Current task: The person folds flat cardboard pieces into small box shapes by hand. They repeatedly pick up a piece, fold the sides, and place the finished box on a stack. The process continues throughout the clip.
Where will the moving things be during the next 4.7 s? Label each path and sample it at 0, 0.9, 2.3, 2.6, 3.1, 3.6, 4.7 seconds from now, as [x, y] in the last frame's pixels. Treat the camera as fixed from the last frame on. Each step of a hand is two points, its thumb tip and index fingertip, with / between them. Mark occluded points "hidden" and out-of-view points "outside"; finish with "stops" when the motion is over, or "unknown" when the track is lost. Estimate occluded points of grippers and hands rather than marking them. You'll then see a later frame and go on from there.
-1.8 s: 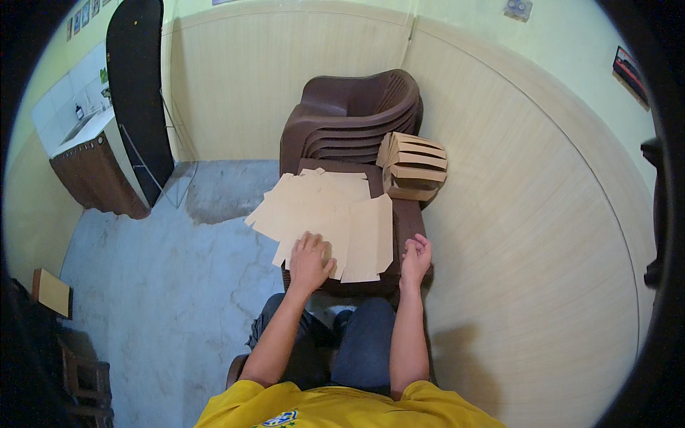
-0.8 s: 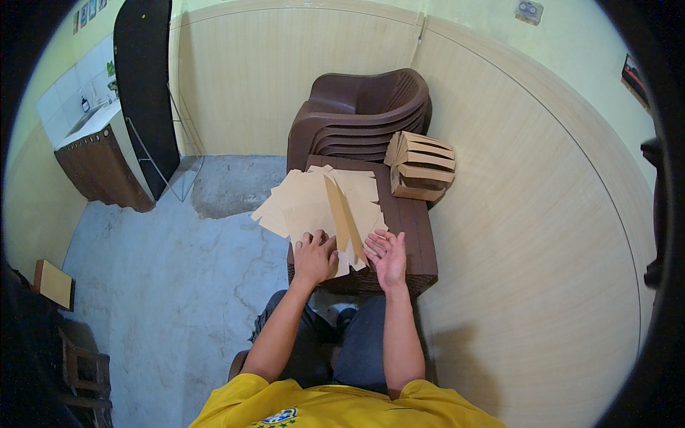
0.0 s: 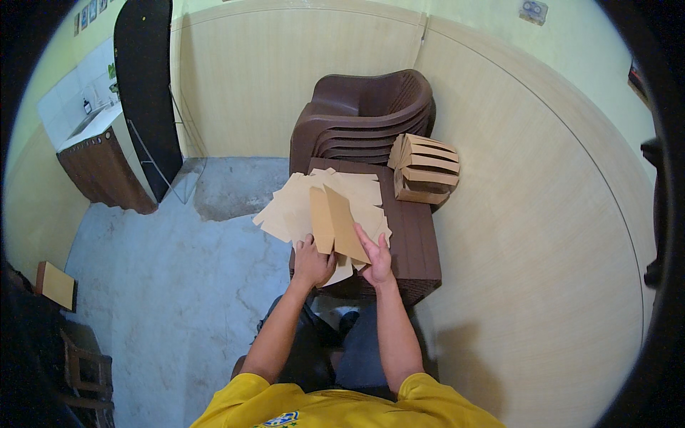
flat brown cardboard box blank: [330, 227] [306, 246] [310, 250] [314, 251] [316, 247] [313, 246] [339, 224]
left hand: [335, 252]/[332, 238] [267, 230]/[262, 218] [328, 234]/[328, 220] [328, 233]/[328, 219] [322, 227]/[316, 210] [281, 234]/[284, 226] [318, 271]/[321, 259]
right hand: [382, 230]/[352, 223] [309, 259]/[323, 235] [320, 256]/[345, 225] [317, 238]/[342, 210] [341, 301]/[353, 264] [344, 282]/[345, 262] [350, 277]/[348, 264]

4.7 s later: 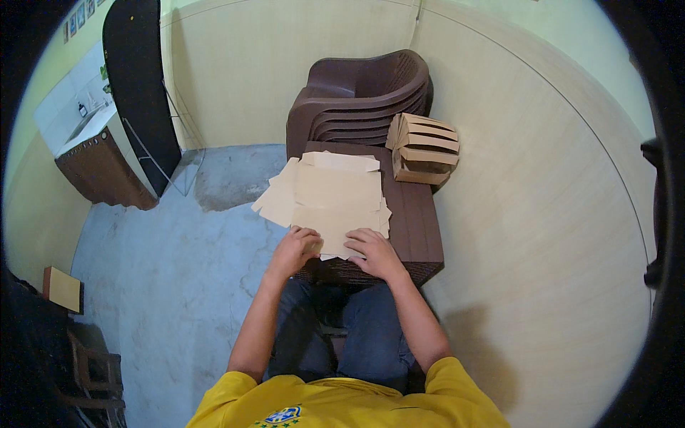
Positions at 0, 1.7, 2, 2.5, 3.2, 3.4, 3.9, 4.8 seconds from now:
flat brown cardboard box blank: [337, 207] [289, 225] [288, 221] [287, 222] [288, 223] stops
left hand: [318, 254]/[320, 242] [335, 234]/[335, 222] [334, 233]/[338, 213] [333, 234]/[331, 211] unknown
right hand: [350, 260]/[347, 247] [341, 220]/[358, 206] [340, 226]/[355, 206] [337, 214]/[354, 215] [337, 194]/[350, 195] [338, 225]/[348, 224] [345, 256]/[339, 239] [349, 257]/[348, 246]

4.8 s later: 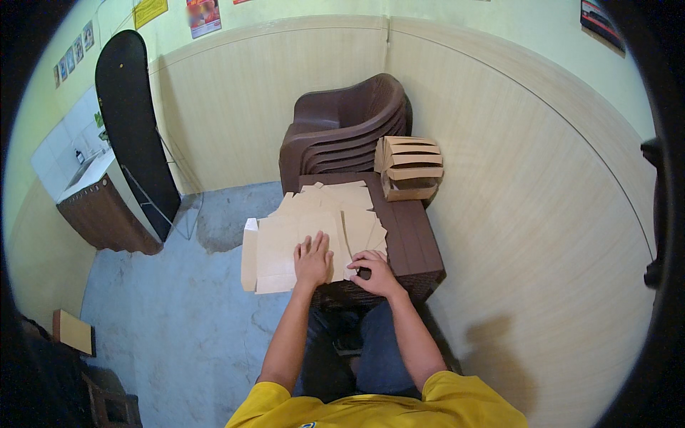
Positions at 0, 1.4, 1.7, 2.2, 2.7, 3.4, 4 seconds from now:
left hand: [331, 253]/[325, 235] [345, 263]/[330, 238] [347, 262]/[330, 238] [348, 263]/[330, 238] [349, 263]/[330, 239] [351, 270]/[330, 238] [351, 286]/[329, 238]
right hand: [352, 278]/[350, 268] [350, 266]/[358, 258] [349, 267]/[357, 259] [347, 268]/[355, 260] [352, 268]/[358, 258] [365, 267]/[360, 264] [363, 270]/[360, 265]

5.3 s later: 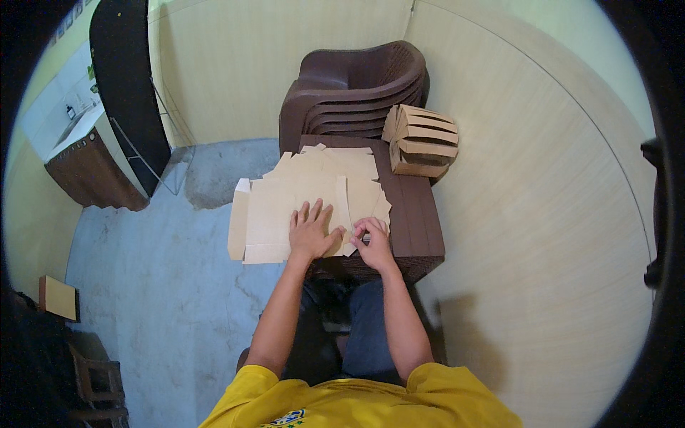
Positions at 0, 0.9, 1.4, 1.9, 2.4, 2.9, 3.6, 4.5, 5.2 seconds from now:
flat brown cardboard box blank: [289, 218] [317, 192] [316, 193] [317, 194] [317, 194] [311, 197] [313, 198] [320, 194] [321, 194]
left hand: [343, 233]/[327, 206] [351, 234]/[360, 217] [354, 235]/[362, 219] [354, 234]/[361, 215] [353, 235]/[361, 216] [351, 220]/[345, 209] [363, 229]/[345, 198] [355, 223]/[350, 206] [359, 226]/[350, 206]
right hand: [354, 239]/[357, 233] [374, 225]/[375, 215] [369, 226]/[378, 208] [371, 232]/[376, 209] [366, 220]/[375, 218] [361, 212]/[371, 205] [360, 202]/[371, 199] [359, 221]/[366, 219] [354, 210]/[363, 208]

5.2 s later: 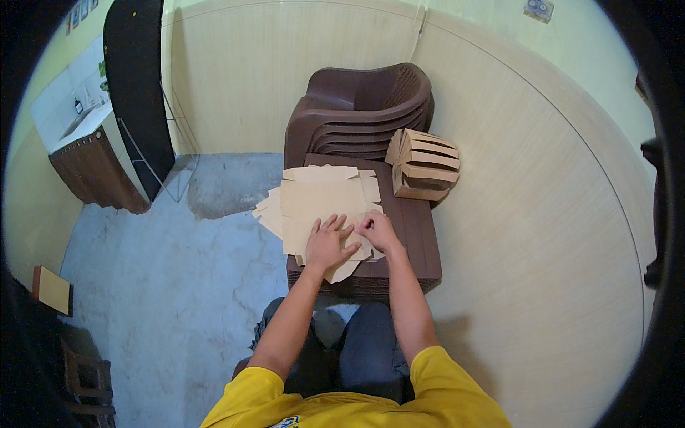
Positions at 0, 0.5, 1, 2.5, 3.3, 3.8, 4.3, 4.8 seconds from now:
flat brown cardboard box blank: [324, 213] [323, 212] [319, 213] [318, 231] stops
left hand: [360, 246]/[351, 226] [359, 245]/[346, 217] [359, 243]/[343, 216] [344, 234]/[346, 224] [346, 232]/[345, 227] [347, 230]/[336, 212] [339, 215]/[330, 207] [340, 225]/[336, 213]
right hand: [355, 229]/[364, 228] [356, 212]/[367, 210] [354, 208]/[365, 203] [353, 225]/[357, 214] [348, 219]/[365, 217] [351, 202]/[366, 204] [344, 208]/[342, 203] [345, 211]/[354, 208]

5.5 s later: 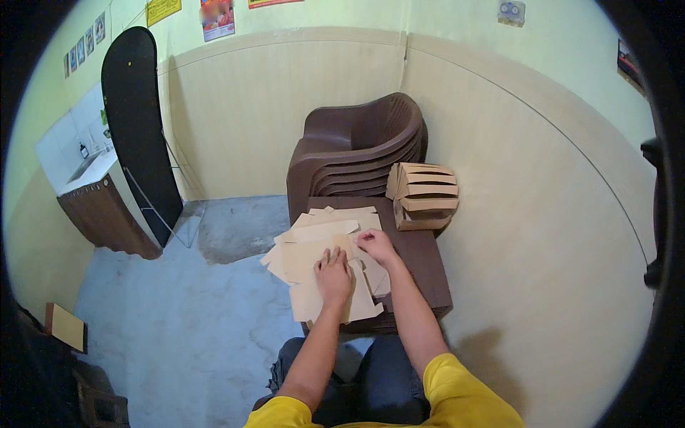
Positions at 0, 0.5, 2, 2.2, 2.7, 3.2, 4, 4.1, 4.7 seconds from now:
flat brown cardboard box blank: [326, 271] [328, 273] [315, 288] [315, 287] [321, 290] [330, 297] [336, 303] stops
left hand: [347, 263]/[341, 251] [352, 263]/[341, 248] [376, 286]/[361, 280] [373, 285]/[361, 284] [356, 262]/[350, 266] [351, 265]/[351, 262] [351, 274]/[353, 261] stops
right hand: [352, 241]/[358, 239] [369, 279]/[373, 272] [381, 284]/[382, 274] [384, 279]/[386, 272] [378, 278]/[380, 275] [359, 279]/[366, 278] [358, 259]/[364, 260] [359, 273]/[366, 275] [359, 258]/[368, 262]

